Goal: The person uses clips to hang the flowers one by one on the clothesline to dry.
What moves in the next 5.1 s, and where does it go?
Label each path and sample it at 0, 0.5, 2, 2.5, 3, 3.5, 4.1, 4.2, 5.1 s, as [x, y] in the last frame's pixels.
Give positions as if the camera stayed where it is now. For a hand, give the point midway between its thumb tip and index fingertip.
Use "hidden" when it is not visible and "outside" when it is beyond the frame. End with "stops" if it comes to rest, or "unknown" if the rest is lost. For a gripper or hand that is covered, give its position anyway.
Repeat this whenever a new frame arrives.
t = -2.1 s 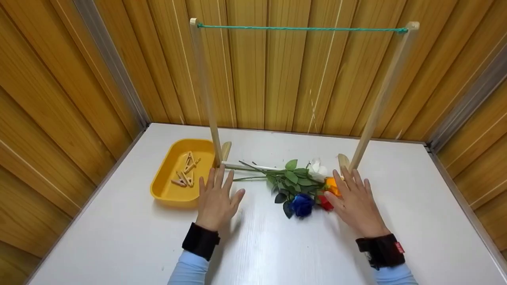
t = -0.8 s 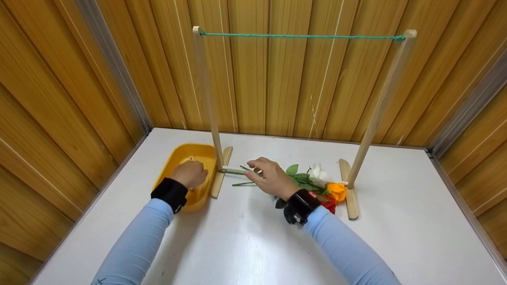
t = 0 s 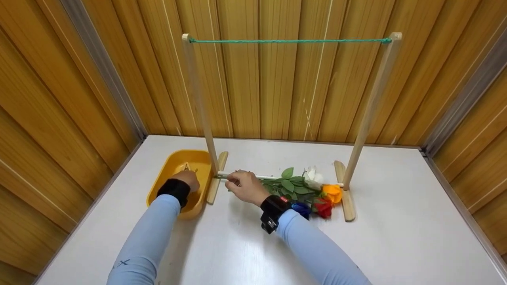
beige clip with hook: hidden hidden [243, 162] [248, 165] [251, 175] [254, 185] [251, 182] [248, 181] [239, 178]
left hand: [198, 190] [200, 187] [252, 169] [258, 173] [256, 175] [262, 183] [257, 184] [254, 183] [246, 178]
right hand: [230, 185] [230, 185] [247, 173] [252, 176] [257, 186] [263, 196] [271, 195] [275, 193] [291, 194]

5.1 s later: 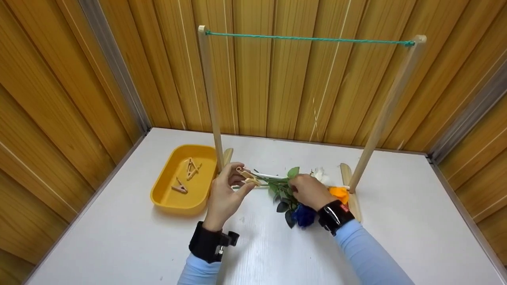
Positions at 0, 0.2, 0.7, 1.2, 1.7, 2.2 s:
red rose: hidden hidden [335, 204] [328, 200] [305, 176] [309, 173]
right hand: [297, 195] [297, 196] [292, 193] [294, 184] [300, 170] [303, 163]

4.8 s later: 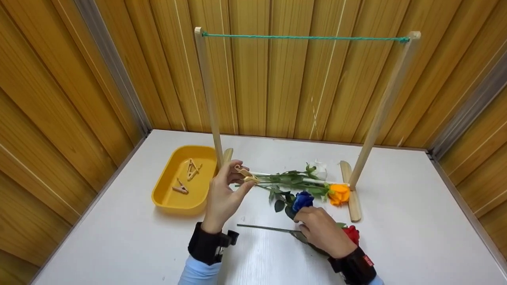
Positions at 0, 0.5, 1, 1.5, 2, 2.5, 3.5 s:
red rose: [311, 234] [311, 234] [311, 234] [312, 231] [308, 231] [299, 218] [283, 184]
beige clip with hook: [248, 175] [248, 176] [248, 175] [248, 176] [246, 174] [242, 155] [237, 104]
left hand: [254, 175] [255, 176] [255, 176] [255, 176] [253, 174] [248, 153] [244, 101]
right hand: [300, 227] [292, 227] [284, 231] [286, 231] [285, 221] [284, 199] [277, 160]

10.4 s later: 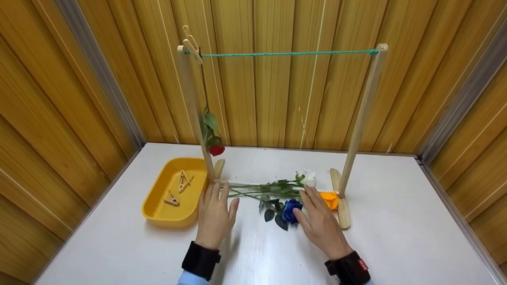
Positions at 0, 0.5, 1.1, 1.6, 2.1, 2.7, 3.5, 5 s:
pale pink clip: [172, 199] [172, 199] hidden hidden hidden hidden hidden [265, 195]
left hand: [237, 193] [220, 190] [201, 187] [190, 197] [185, 202] [188, 200] [218, 185] [265, 194]
right hand: [302, 203] [278, 195] [256, 190] [237, 197] [224, 204] [231, 203] [253, 194] [275, 205]

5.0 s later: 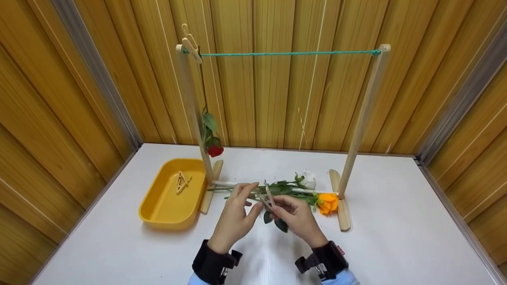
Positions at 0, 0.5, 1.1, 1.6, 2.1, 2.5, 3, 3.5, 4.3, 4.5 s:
blue rose: [274, 212] [274, 212] [274, 212] [274, 212] [277, 208] [286, 214] [297, 220] stops
pale pink clip: [266, 197] [261, 206] [258, 206] [246, 202] [241, 199] stops
left hand: [266, 196] [268, 204] [259, 210] [250, 204] [245, 202] stops
right hand: [275, 207] [272, 212] [279, 210] [293, 206] [293, 213] [305, 218] [320, 223] [313, 216] [281, 214] [278, 219]

